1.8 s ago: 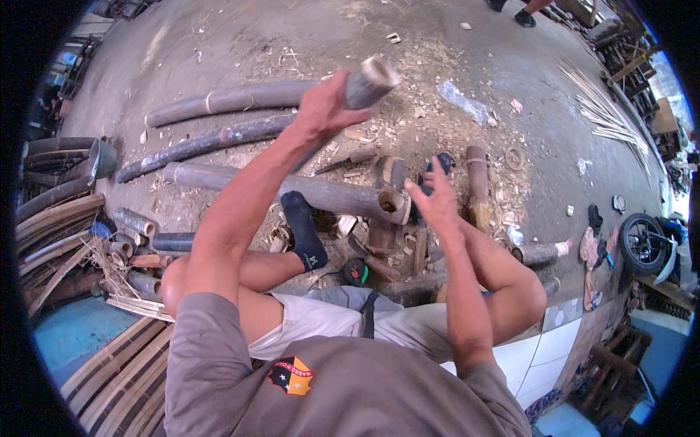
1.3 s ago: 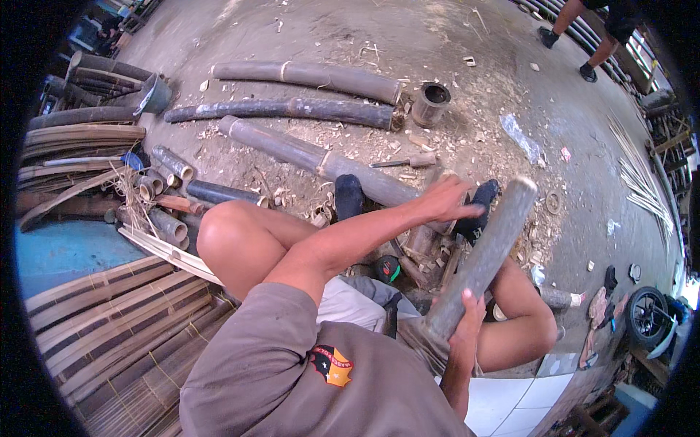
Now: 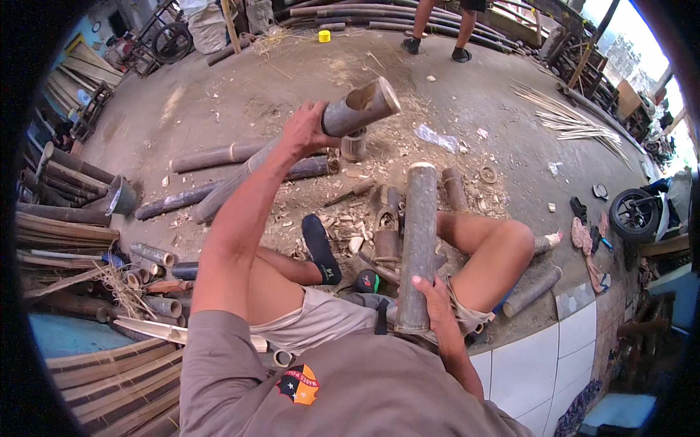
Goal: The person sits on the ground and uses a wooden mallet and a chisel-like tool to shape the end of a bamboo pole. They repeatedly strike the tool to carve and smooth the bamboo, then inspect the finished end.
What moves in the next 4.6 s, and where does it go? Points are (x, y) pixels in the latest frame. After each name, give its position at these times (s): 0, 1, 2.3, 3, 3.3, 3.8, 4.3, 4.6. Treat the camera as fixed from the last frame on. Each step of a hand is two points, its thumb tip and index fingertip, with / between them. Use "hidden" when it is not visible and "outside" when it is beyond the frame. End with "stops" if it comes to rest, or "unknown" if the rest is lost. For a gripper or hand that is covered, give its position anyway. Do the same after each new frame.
short grey bamboo tube: (417, 247) (398, 185) (419, 176) (427, 159) (422, 169) (423, 165) (451, 143) (448, 143)
long bamboo pole with a carved hole: (268, 160) (287, 133) (319, 175) (325, 161) (321, 162) (318, 162) (326, 163) (321, 173)
left hand: (335, 146)/(328, 108) (308, 138)/(308, 95) (382, 178)/(379, 140) (249, 179)/(263, 175) (255, 160)/(262, 164) (252, 165)/(261, 166) (263, 167)/(268, 168) (215, 189)/(226, 181)
right hand: (416, 279)/(414, 272) (410, 252)/(432, 205) (443, 147)/(444, 148) (441, 104)/(434, 106) (448, 124)/(437, 127) (450, 124)/(437, 125) (406, 133)/(417, 118) (376, 139)/(402, 144)

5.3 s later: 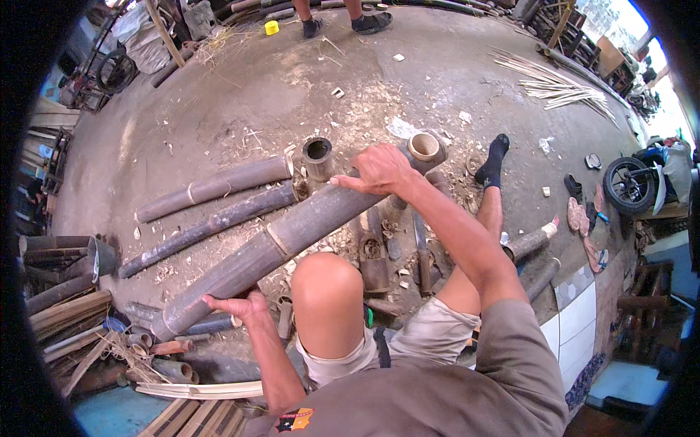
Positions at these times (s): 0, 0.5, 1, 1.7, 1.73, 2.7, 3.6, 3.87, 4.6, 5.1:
short grey bamboo tube: (419, 160) (423, 162) (423, 168) (407, 215) (405, 214) (389, 301) (400, 260) (387, 224) (345, 253) (382, 269)
long bamboo pole with a carved hole: (297, 231) (295, 233) (291, 234) (290, 226) (287, 225) (284, 260) (293, 267) (288, 264) (281, 279) (290, 272)
left hand: (198, 299)/(210, 275) (196, 298)/(208, 274) (194, 289)/(207, 269) (214, 249)/(233, 238) (213, 249)/(232, 239) (266, 253)/(255, 261) (334, 283)/(338, 248) (341, 281)/(340, 245) (339, 292)/(337, 257) (341, 291)/(338, 257)
right hand: (334, 184)/(372, 176) (335, 186)/(374, 178) (332, 177)/(369, 176) (393, 238)/(414, 215) (393, 240)/(413, 218) (386, 286)/(390, 263) (403, 254)/(404, 241) (399, 240)/(397, 235) (393, 254)/(392, 248) (397, 257)/(396, 250)

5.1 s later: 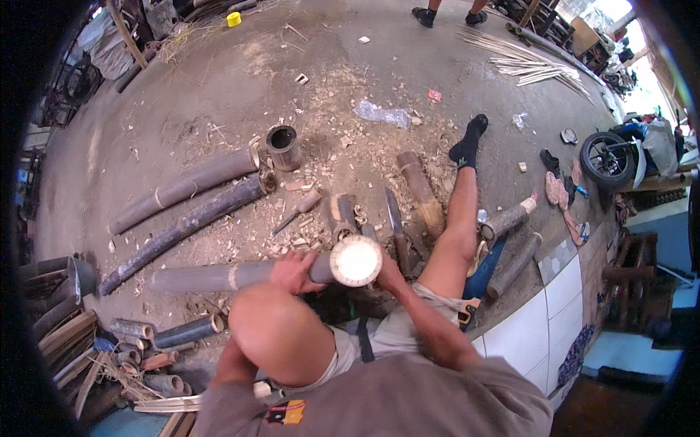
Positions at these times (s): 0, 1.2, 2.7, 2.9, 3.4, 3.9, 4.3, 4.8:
short grey bamboo tube: (355, 262) (336, 276) (347, 234) (347, 221) (347, 208) (343, 215) (344, 206) (345, 207)
long bamboo pole with a carved hole: (262, 274) (257, 283) (243, 262) stops
left hand: (317, 289)/(310, 254) (317, 294)/(309, 258) (289, 254)/(275, 243) (264, 288)/(257, 281) (224, 325)/(231, 321) (194, 322)/(200, 311) (177, 334)/(182, 323) (136, 360)/(136, 341)
right hand: (369, 248)/(368, 241) (371, 253)/(367, 250) (391, 125)/(341, 141) (389, 108)/(343, 125) (386, 100)/(350, 117) (397, 100)/(357, 116) (395, 97)/(363, 113) (388, 103)/(361, 116)

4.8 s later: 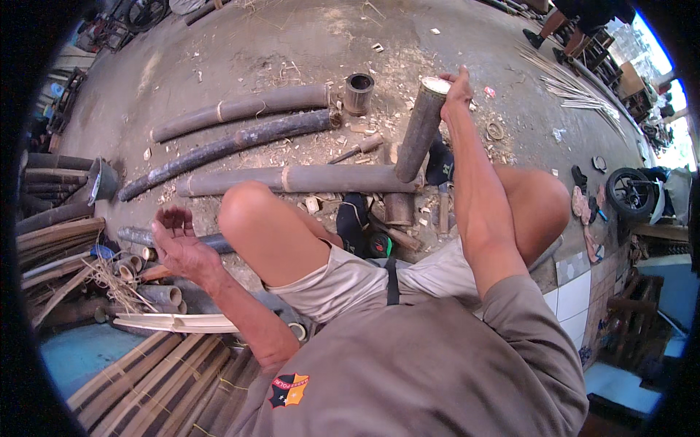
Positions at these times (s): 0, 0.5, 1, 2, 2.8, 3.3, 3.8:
short grey bamboo tube: (420, 131) (430, 142) (455, 127) (508, 81) (309, 132) stops
curved carving knife with wooden handle: (395, 234) (395, 234) (395, 234) hidden (384, 238) (391, 222) (415, 212)
left hand: (153, 227)/(162, 210) (408, 122)/(378, 95) (449, 135)/(398, 86) (503, 163)/(468, 93) (355, 171)/(359, 136) (373, 180)/(376, 148) (377, 182)/(377, 149)
right hand: (463, 69)/(437, 75) (453, 81)/(432, 89) (527, 107)/(494, 91) (526, 108)/(487, 95) (379, 259)/(392, 255) (396, 240)/(402, 226) (412, 225)/(414, 224)

